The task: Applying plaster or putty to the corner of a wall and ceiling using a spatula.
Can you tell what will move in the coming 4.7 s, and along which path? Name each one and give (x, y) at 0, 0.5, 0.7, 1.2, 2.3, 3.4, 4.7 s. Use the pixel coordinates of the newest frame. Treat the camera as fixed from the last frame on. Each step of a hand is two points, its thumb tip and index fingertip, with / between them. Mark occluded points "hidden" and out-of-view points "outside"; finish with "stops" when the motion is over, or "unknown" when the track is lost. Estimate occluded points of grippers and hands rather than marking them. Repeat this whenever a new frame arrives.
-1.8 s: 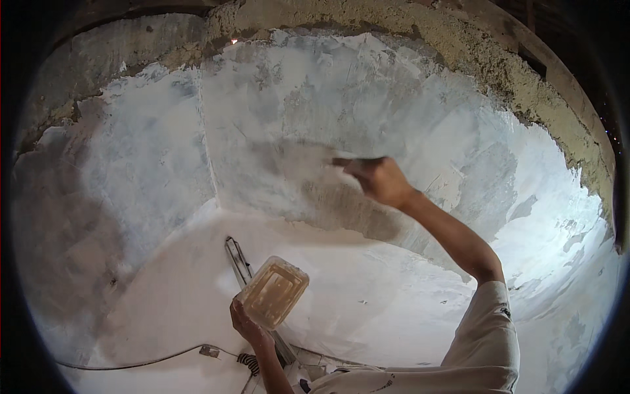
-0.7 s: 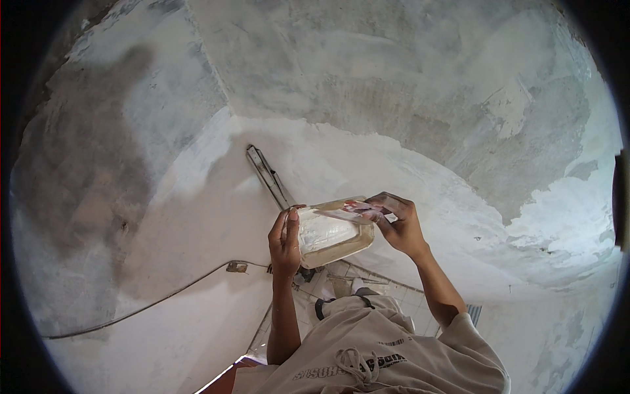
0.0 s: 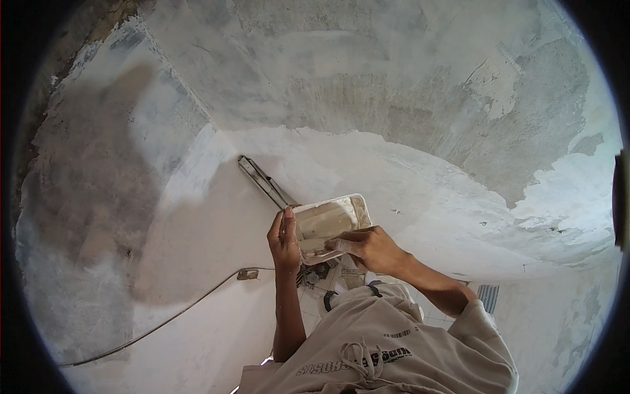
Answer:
rectangular plastic putty tray: (330, 227) (338, 219) (340, 216) (347, 212) (347, 215) (332, 192) (339, 183)
red putty spatula: (335, 244) (351, 227) (355, 226) (362, 220) (362, 224) (367, 193) (345, 224)
left hand: (291, 215)/(297, 210) (299, 204)/(309, 201) (301, 201)/(310, 198) (307, 194)/(316, 193) (312, 196)/(318, 196) (305, 204)/(305, 193) (315, 206)/(314, 196)
right hand: (355, 253)/(331, 242) (364, 235)/(345, 225) (367, 241)/(350, 226) (375, 230)/(362, 219) (378, 228)/(361, 220) (380, 191)/(380, 181) (354, 220)/(352, 213)

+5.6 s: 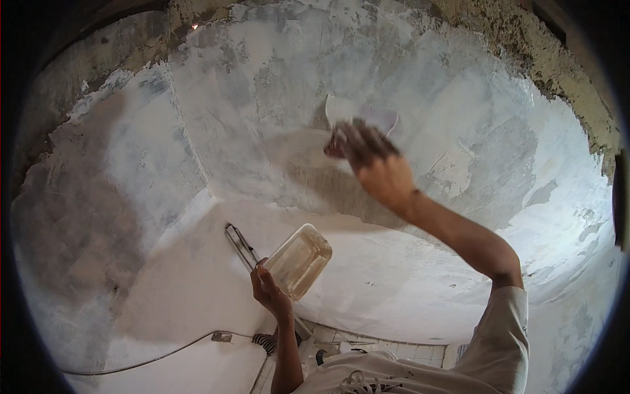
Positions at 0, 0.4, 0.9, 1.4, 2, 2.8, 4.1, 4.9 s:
rectangular plastic putty tray: (297, 261) (285, 273) (272, 283) (267, 288) (254, 299) (252, 299) (267, 298) (273, 298)
red putty spatula: (358, 123) (343, 116) (302, 156) (307, 179) (272, 142) (276, 95) (282, 162) (308, 247)
left hand: (259, 270)/(267, 264) (249, 281)/(257, 273) (237, 292)/(244, 284) (233, 298)/(241, 291) (224, 312)/(231, 303) (222, 313)/(227, 304) (233, 309)/(240, 302) (239, 305)/(247, 297)
right hand: (359, 160)/(346, 137) (361, 136)/(339, 111) (320, 168)/(302, 151) (321, 185)/(299, 177) (288, 159)/(275, 143) (287, 110)/(278, 97) (294, 182)/(287, 167) (322, 247)/(312, 238)

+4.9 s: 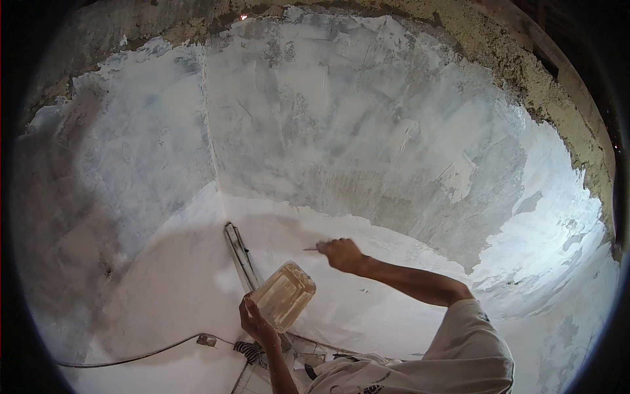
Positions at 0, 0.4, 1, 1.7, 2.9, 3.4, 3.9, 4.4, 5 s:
rectangular plastic putty tray: (282, 296) (291, 296) (298, 296) (302, 288) (316, 286) (324, 285) (327, 275) (342, 270) (351, 262)
red putty spatula: (317, 248) (391, 137) (404, 115) (435, 46) (466, 136) (442, 206) (394, 276) (367, 287) (349, 289)
left hand: (246, 302)/(254, 295) (254, 300)/(260, 293) (261, 296)/(267, 291) (265, 289)/(271, 285) (281, 281)/(284, 278) (290, 279)/(294, 275) (291, 271)/(294, 266) (321, 276)/(321, 269) (340, 274)/(339, 267)
right hand: (331, 249)/(321, 240) (405, 165)/(396, 142) (419, 152)/(409, 122) (447, 79)/(437, 54) (471, 168)/(472, 143) (450, 223)/(450, 209) (395, 279)/(394, 273) (379, 285)/(378, 285) (360, 284)/(359, 283)

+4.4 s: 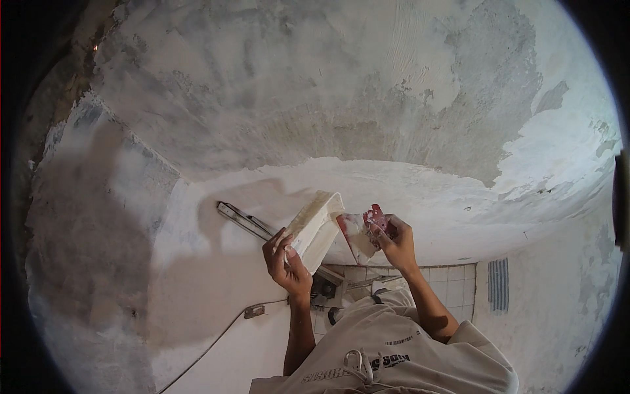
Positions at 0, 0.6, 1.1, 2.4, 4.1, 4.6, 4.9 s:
rectangular plastic putty tray: (314, 231) (321, 220) (326, 219) (313, 224) (296, 234) (303, 236) (319, 223)
red putty spatula: (361, 232) (345, 236) (345, 246) (372, 241) (481, 140) (490, 140) (456, 142)
left hand: (291, 247)/(291, 237) (309, 240)/(309, 230) (311, 238)/(309, 228) (276, 242)/(275, 230) (261, 248)/(262, 237) (269, 251)/(267, 237) (281, 232)/(283, 220)
right hand: (374, 228)/(375, 226) (355, 228)/(355, 225) (354, 237)/(354, 235) (382, 231)/(376, 225) (455, 161)/(467, 142) (468, 161)/(484, 144) (451, 176)/(462, 151)

